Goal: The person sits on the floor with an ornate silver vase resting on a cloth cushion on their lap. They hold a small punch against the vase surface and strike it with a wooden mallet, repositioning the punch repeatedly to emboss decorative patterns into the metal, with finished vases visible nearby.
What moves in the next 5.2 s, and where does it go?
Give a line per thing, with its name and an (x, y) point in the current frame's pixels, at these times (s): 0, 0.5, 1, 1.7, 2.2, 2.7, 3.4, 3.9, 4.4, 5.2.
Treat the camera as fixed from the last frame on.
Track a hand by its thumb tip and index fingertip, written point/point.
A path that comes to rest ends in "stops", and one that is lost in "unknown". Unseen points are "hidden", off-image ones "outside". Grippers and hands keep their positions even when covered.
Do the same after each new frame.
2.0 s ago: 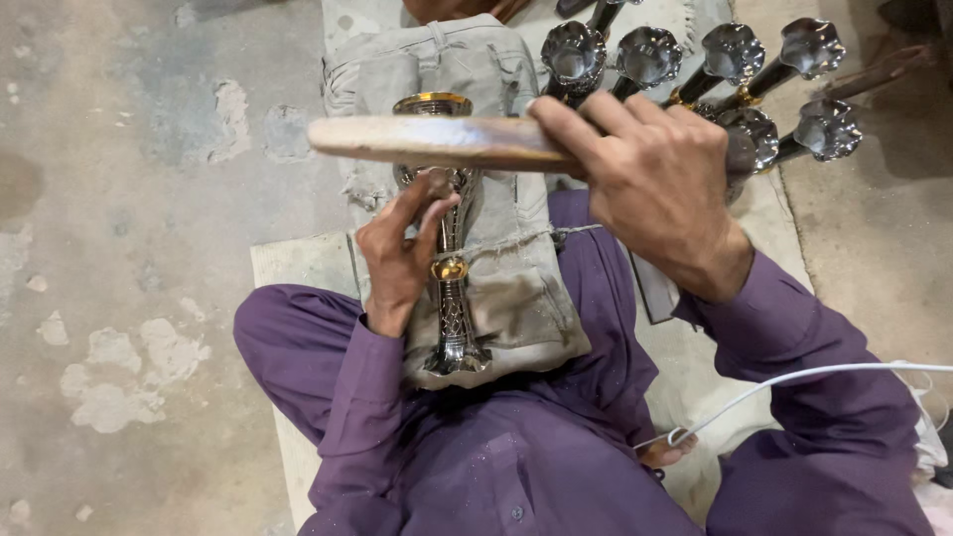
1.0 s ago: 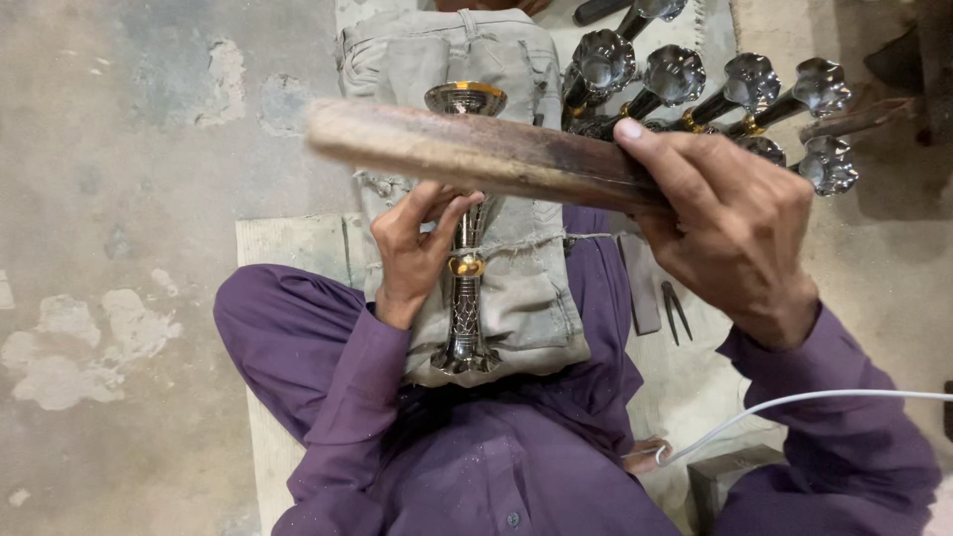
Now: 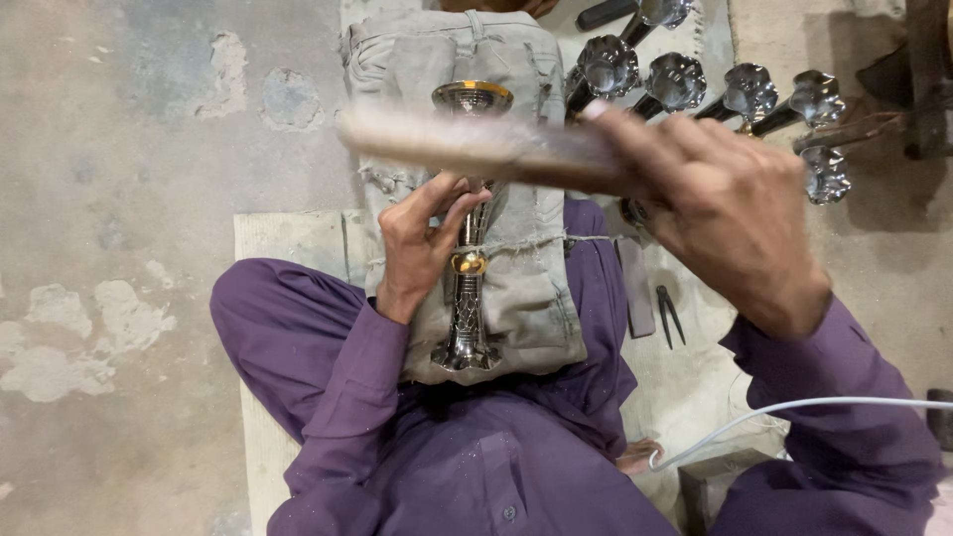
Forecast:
wooden mallet stick: (529, 155) (540, 117) (537, 120) (551, 133) (564, 126) (573, 115) (675, 64) (730, 10) (663, 39) (671, 60)
small metal punch: (463, 183) (479, 169) (482, 165) (488, 165) (495, 162) (506, 160) (527, 151) (534, 151) (539, 151) (537, 160)
left hand: (474, 197)/(465, 173) (474, 197)/(468, 160) (477, 194)/(468, 153) (479, 197)/(475, 153) (484, 196)/(480, 146) (497, 191)/(499, 140) (512, 189)/(520, 134) (518, 187)/(529, 133) (523, 188)/(535, 134) (518, 190)/(534, 142)
right hand: (627, 166)/(597, 114) (629, 148)/(616, 99) (631, 150)/(626, 96) (642, 152)/(632, 96) (657, 147)/(642, 94) (666, 139)/(651, 97) (676, 143)/(668, 96) (681, 135)/(690, 81) (681, 131)/(697, 87) (677, 152)/(685, 105)

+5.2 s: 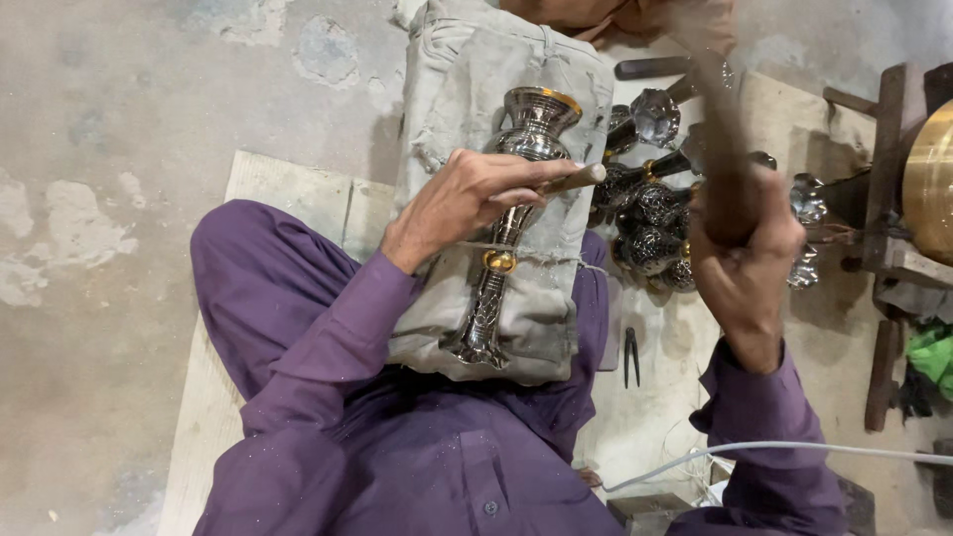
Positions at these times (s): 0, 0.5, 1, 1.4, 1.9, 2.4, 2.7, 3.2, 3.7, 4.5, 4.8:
wooden mallet stick: (718, 127) (711, 134) (656, 145) (689, 128) (641, 109) (601, 135) (589, 169) (691, 190) (679, 211) (631, 178) (585, 178)
small metal punch: (570, 180) (568, 184) (549, 177) (540, 170) (539, 171) (536, 175) (528, 180) (445, 101) (554, 170) stops
left hand: (543, 204)/(574, 163) (541, 203)/(571, 167) (529, 197)/(549, 161) (518, 199)/(532, 156) (517, 198)/(532, 157) (513, 199)/(531, 161) (506, 201)/(523, 163) (460, 143)/(451, 80) (518, 188)/(555, 148) (524, 190)/(558, 154) (522, 192)/(555, 159)
right hand: (698, 208)/(721, 169) (688, 211)/(715, 176) (687, 220)/(712, 174) (696, 205)/(732, 135) (682, 191)/(696, 138) (667, 200)/(667, 146) (664, 214)/(675, 159) (606, 276)/(645, 227) (574, 278)/(586, 274) (611, 249)/(639, 234) (615, 254)/(637, 239)

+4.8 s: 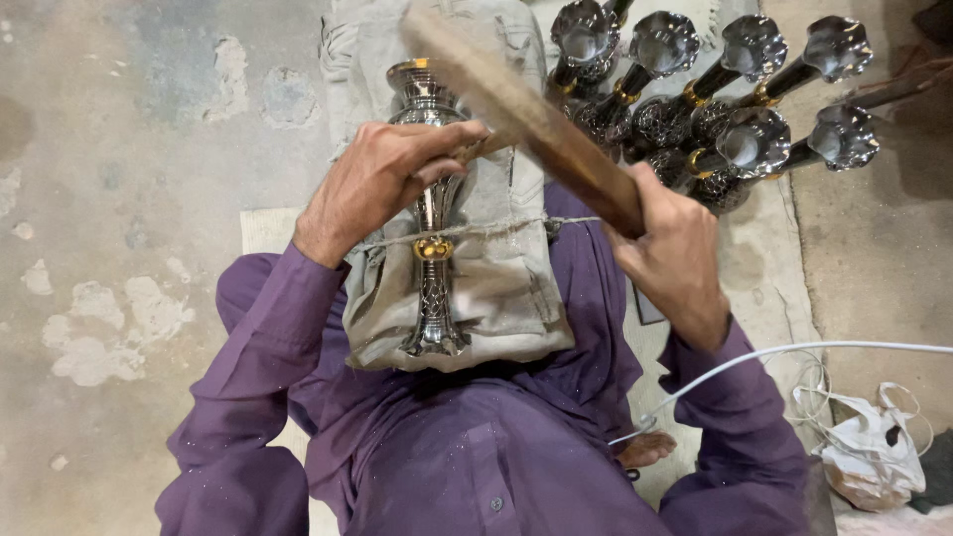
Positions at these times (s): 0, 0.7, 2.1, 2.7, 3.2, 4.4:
wooden mallet stick: (539, 131) (575, 112) (644, 108) (561, 134) (558, 115) (584, 101)
small metal punch: (485, 144) (492, 145) (494, 148) (495, 147) (490, 143) (394, 101)
left hand: (465, 171)/(486, 125) (466, 170)/(489, 125) (465, 172)/(493, 133) (465, 170)/(494, 135) (469, 169)/(492, 130) (419, 142)/(399, 92)
right hand: (599, 202)/(618, 177) (604, 207)/(630, 187) (606, 206)/(632, 184) (609, 215)/(629, 188) (614, 204)/(638, 176) (594, 225)/(609, 198)

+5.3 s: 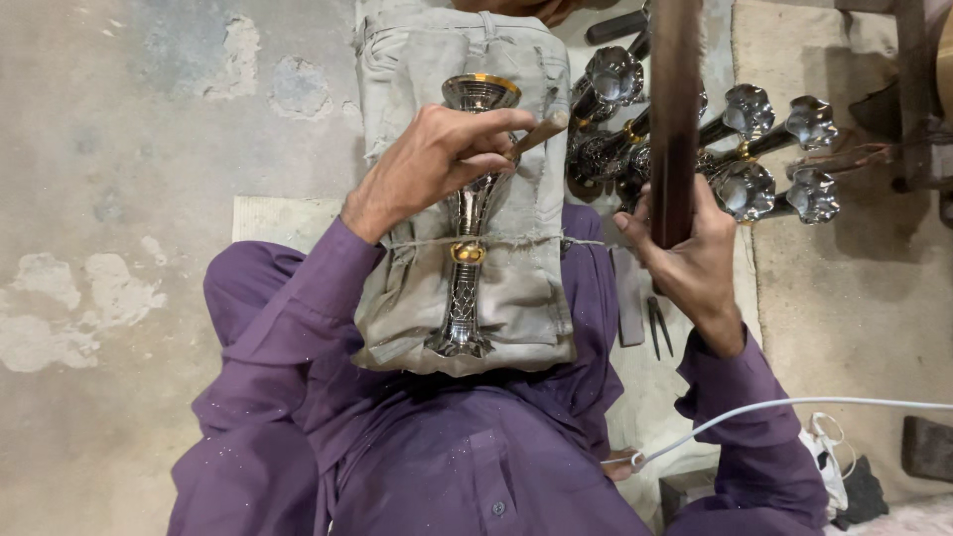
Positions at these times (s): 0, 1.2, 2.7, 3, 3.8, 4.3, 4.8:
wooden mallet stick: (673, 112) (647, 138) (656, 144) (705, 147) (672, 154) (674, 160) (671, 164)
small metal punch: (533, 138) (529, 140) (534, 145) (534, 147) (541, 148) (547, 150) (552, 153)
left hand: (508, 169)/(531, 117) (503, 169)/(525, 117) (509, 173)/(533, 127) (507, 174)/(531, 127) (508, 176)/(539, 125) (512, 178)/(548, 128) (513, 172)/(556, 137)
right hand: (620, 216)/(650, 182) (669, 176)/(686, 133) (691, 183)/(703, 148) (688, 182)/(706, 158) (697, 187)/(706, 169) (698, 191)/(706, 184) (685, 198)/(694, 188)

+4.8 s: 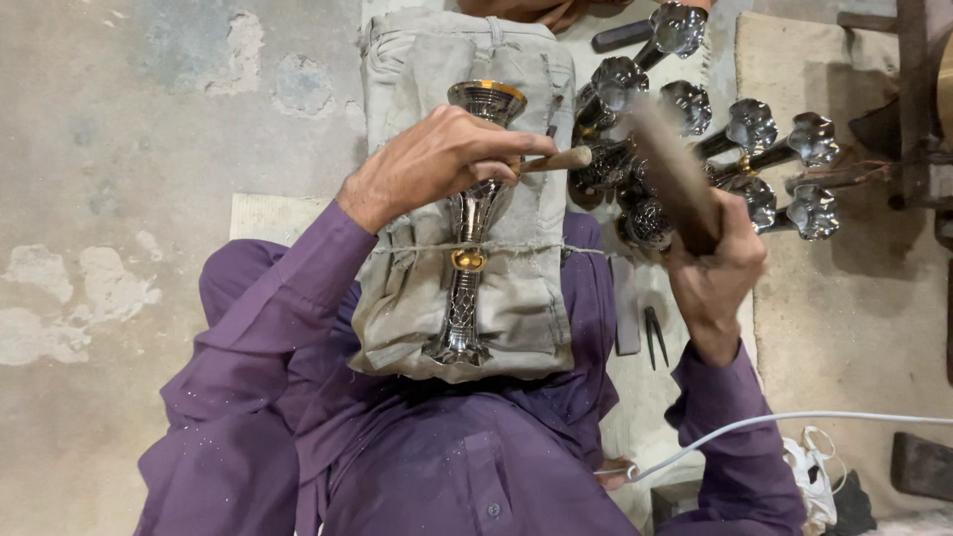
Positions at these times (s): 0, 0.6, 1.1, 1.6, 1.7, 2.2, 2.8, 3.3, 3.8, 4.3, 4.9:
wooden mallet stick: (673, 176) (653, 193) (647, 193) (626, 189) (612, 215) (720, 166) (685, 181) (709, 185) (678, 192) (722, 223) (665, 131)
small metal punch: (555, 161) (559, 164) (560, 167) (551, 150) (550, 151) (554, 151) (553, 152) (553, 154) (549, 157) (469, 88) (508, 120)
left hand: (515, 179)/(559, 145) (519, 182)/(562, 139) (521, 186)/(568, 146) (514, 177)/(550, 127) (517, 179)/(553, 129) (517, 180)/(552, 131) (520, 179)/(556, 132) (520, 181)/(556, 134) (516, 182)/(551, 141) (476, 139)/(470, 73) (500, 161)/(504, 104)
right hand: (686, 210)/(695, 201) (676, 221)/(685, 208) (674, 231)/(684, 215) (632, 250)/(652, 194) (634, 251)/(642, 195) (696, 220)/(712, 176) (691, 225)/(718, 172) (694, 218)/(715, 171) (681, 227)/(704, 184) (629, 279)/(655, 248) (650, 233)/(672, 184)

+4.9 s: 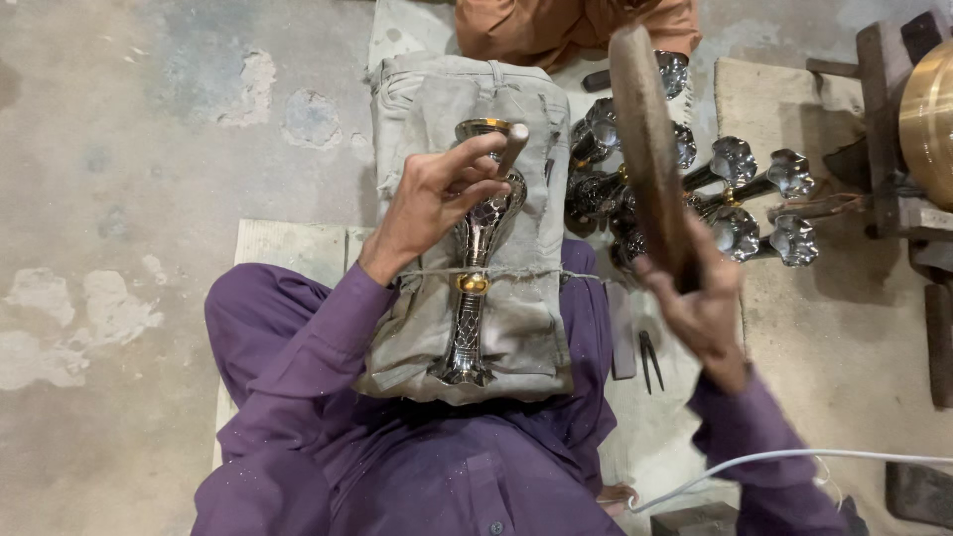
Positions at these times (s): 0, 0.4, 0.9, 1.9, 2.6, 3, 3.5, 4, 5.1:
wooden mallet stick: (655, 164) (628, 128) (621, 125) (631, 122) (630, 91) (609, 91) (596, 125) (606, 91) (436, 379)
small metal punch: (509, 152) (507, 151) (510, 145) (511, 147) (512, 146) (515, 144) (511, 155) (513, 154) (320, 219)
left hand: (501, 190)/(506, 137) (499, 186)/(502, 133) (501, 182)/(503, 133) (501, 183)/(502, 132) (504, 183)/(506, 130) (504, 184)/(510, 131) (504, 184)/(509, 135) (503, 189)/(507, 137) (347, 239)/(319, 208)
right hand: (644, 258)/(663, 213) (706, 179)/(717, 113) (709, 153)/(692, 92) (721, 153)/(699, 91) (699, 152)/(683, 94) (688, 128)/(677, 70) (689, 145)/(669, 87) (678, 155)/(657, 97) (509, 392)/(485, 350)

